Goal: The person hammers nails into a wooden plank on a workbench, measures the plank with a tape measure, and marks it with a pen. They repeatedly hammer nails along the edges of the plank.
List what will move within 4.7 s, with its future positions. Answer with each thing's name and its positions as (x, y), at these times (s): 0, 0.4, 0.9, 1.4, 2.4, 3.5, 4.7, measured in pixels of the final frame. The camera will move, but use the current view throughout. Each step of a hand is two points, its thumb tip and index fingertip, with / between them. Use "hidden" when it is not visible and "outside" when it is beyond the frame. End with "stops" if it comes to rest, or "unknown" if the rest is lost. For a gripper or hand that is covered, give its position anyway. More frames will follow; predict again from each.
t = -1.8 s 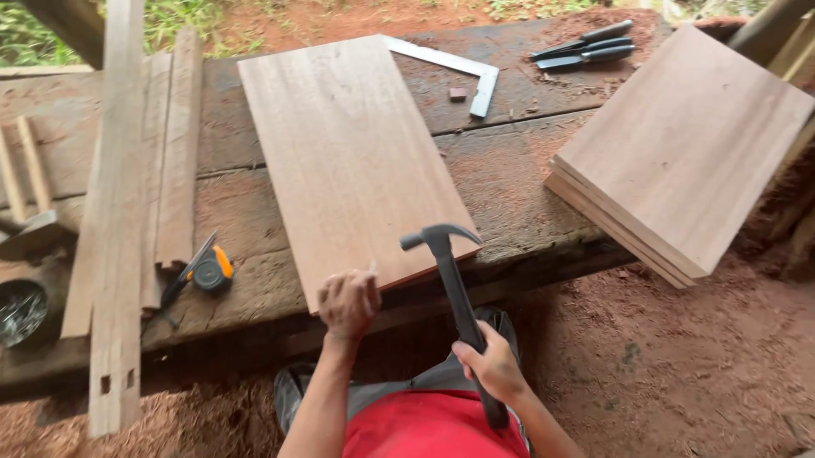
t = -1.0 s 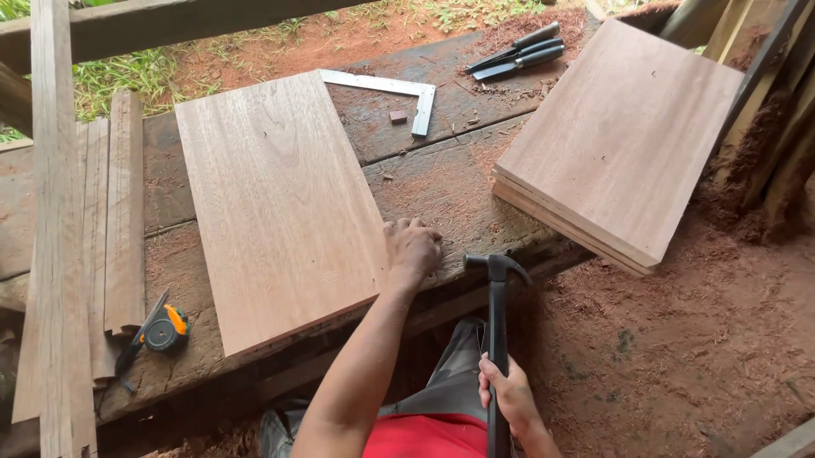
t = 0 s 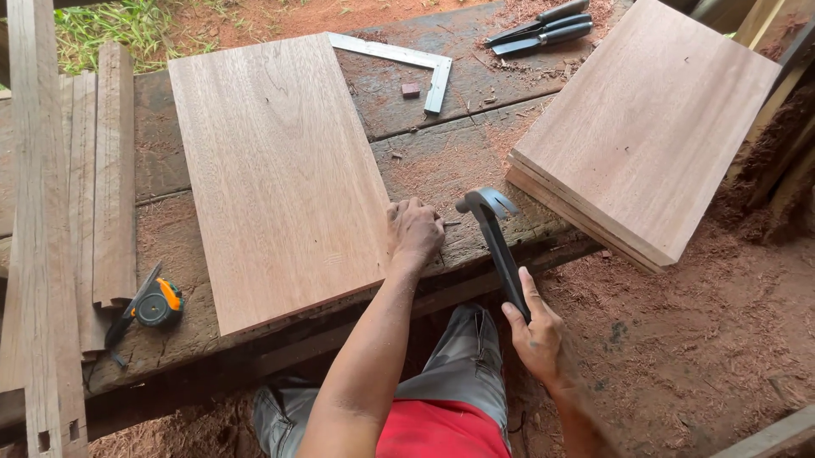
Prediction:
black claw hammer: (504, 265) (502, 260) (525, 291) (519, 265) (445, 285) (283, 320) (297, 259)
small metal nail: (452, 224) (453, 223) (452, 223) (384, 246) (232, 297) (225, 302) (230, 308)
left hand: (445, 220)/(439, 221) (444, 219)/(436, 218) (443, 220)/(441, 215) (439, 223)/(443, 210) (244, 293)/(243, 285) (244, 294)/(240, 291) (227, 318)/(194, 310)
right hand: (506, 305)/(526, 266) (506, 301)/(522, 260) (521, 317)/(540, 282) (523, 312)/(543, 275) (461, 331)/(468, 280) (324, 354)/(308, 306) (325, 349)/(325, 287)

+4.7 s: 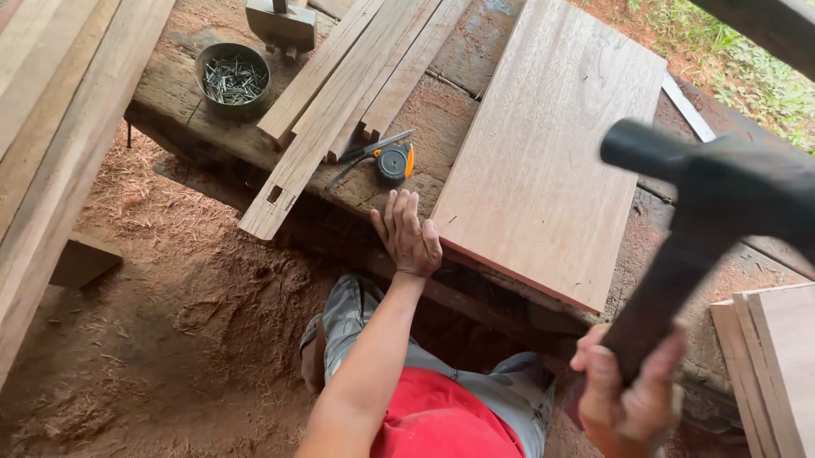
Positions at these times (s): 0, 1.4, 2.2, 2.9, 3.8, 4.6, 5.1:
black claw hammer: (669, 274) (541, 262) (750, 396) outside stops
wide rectangular wooden plank: (558, 153) (558, 153) (574, 163) (556, 234) (531, 249) (592, 191) (631, 255)
left hand: (429, 222)/(412, 193) (425, 220)/(411, 192) (464, 240)/(458, 217) (454, 342)/(455, 328) (472, 308)/(473, 286) (572, 220)/(586, 149) unknown
right hand: (595, 350)/(654, 309) (527, 321)/(558, 282) (681, 373)/(713, 367) (606, 375)/(621, 363) (608, 383)/(623, 369) (484, 343)/(484, 311) outside

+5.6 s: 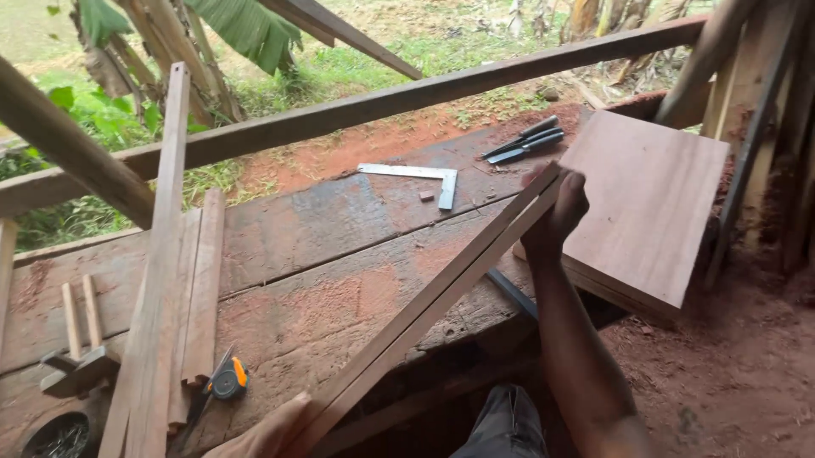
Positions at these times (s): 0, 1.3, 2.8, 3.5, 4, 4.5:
wide rectangular wooden plank: (433, 305) (411, 235) (353, 285) stops
left hand: (289, 438)/(291, 396) (375, 382)/(370, 372) (289, 449)/(303, 432) (179, 409)/(177, 405) (138, 386)/(138, 382) (100, 416)/(88, 416)
right hand: (577, 177)/(538, 176) (503, 221)/(524, 211) (477, 382)/(475, 389) (489, 351)/(493, 341) unknown

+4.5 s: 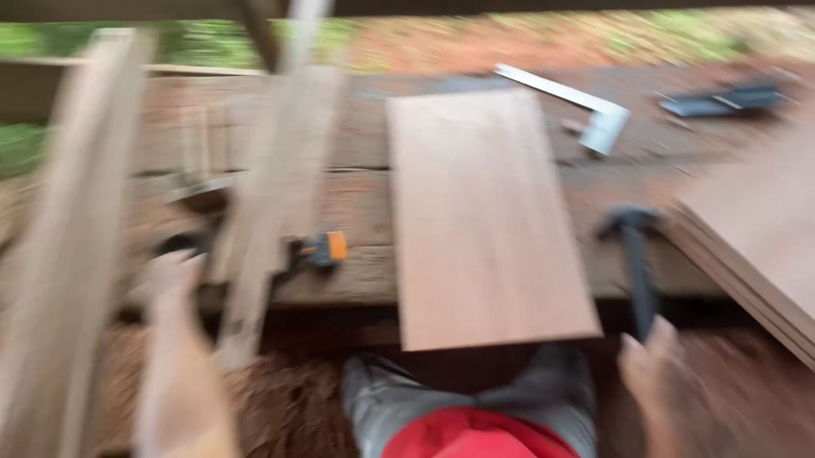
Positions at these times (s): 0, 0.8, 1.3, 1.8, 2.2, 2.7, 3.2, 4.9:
black claw hammer: (638, 274) (656, 280) (648, 292) (648, 292) (648, 292) (636, 285) (649, 313) hidden
wide rectangular wooden plank: (484, 214) (484, 214) (484, 214) (487, 223) (466, 201) (456, 194) stops
right hand: (627, 339)/(662, 319) (625, 345)/(662, 319) (619, 348)/(655, 321) (571, 341)/(603, 322) (557, 312)/(580, 297) (621, 321)/(641, 309) (615, 351)/(626, 329) unknown

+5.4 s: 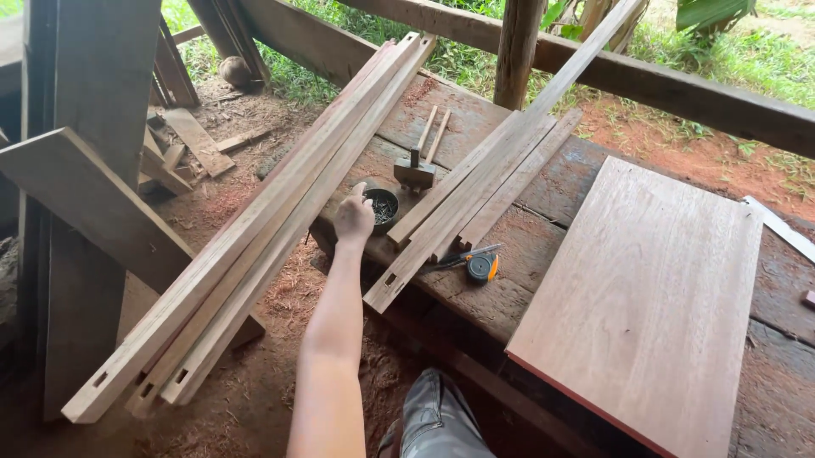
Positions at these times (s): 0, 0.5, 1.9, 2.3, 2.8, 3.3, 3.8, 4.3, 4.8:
left hand: (370, 199)/(365, 184) (361, 217)/(353, 209) (704, 436)/(719, 425) (698, 437)/(715, 410) (685, 417)/(713, 388) (665, 403)/(681, 369) stops

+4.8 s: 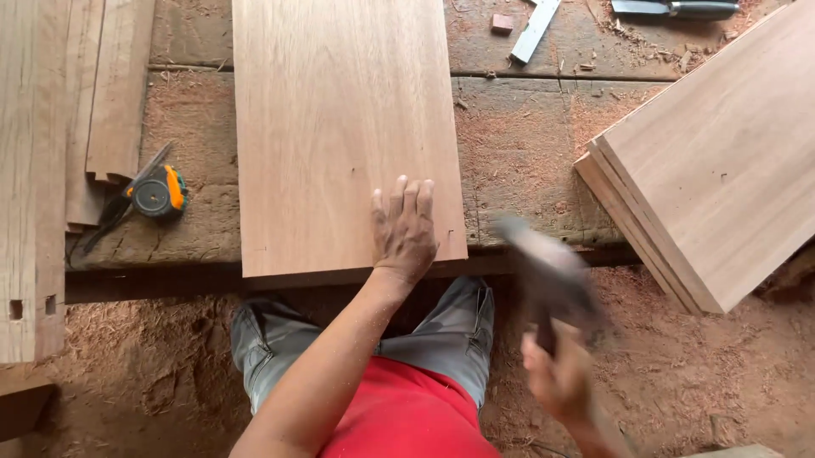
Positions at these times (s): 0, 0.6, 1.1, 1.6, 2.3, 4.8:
black claw hammer: (545, 305) (514, 300) (537, 299) (620, 296) (358, 140) hidden
left hand: (421, 220)/(425, 181) (419, 217)/(423, 179) (368, 220)/(380, 203) (299, 211)/(253, 181) (358, 106)/(310, 74) (274, 274)/(275, 263)
right hand: (533, 344)/(530, 341) (516, 315)/(513, 330) (542, 354)/(539, 319) (604, 308)/(622, 264) outside unknown

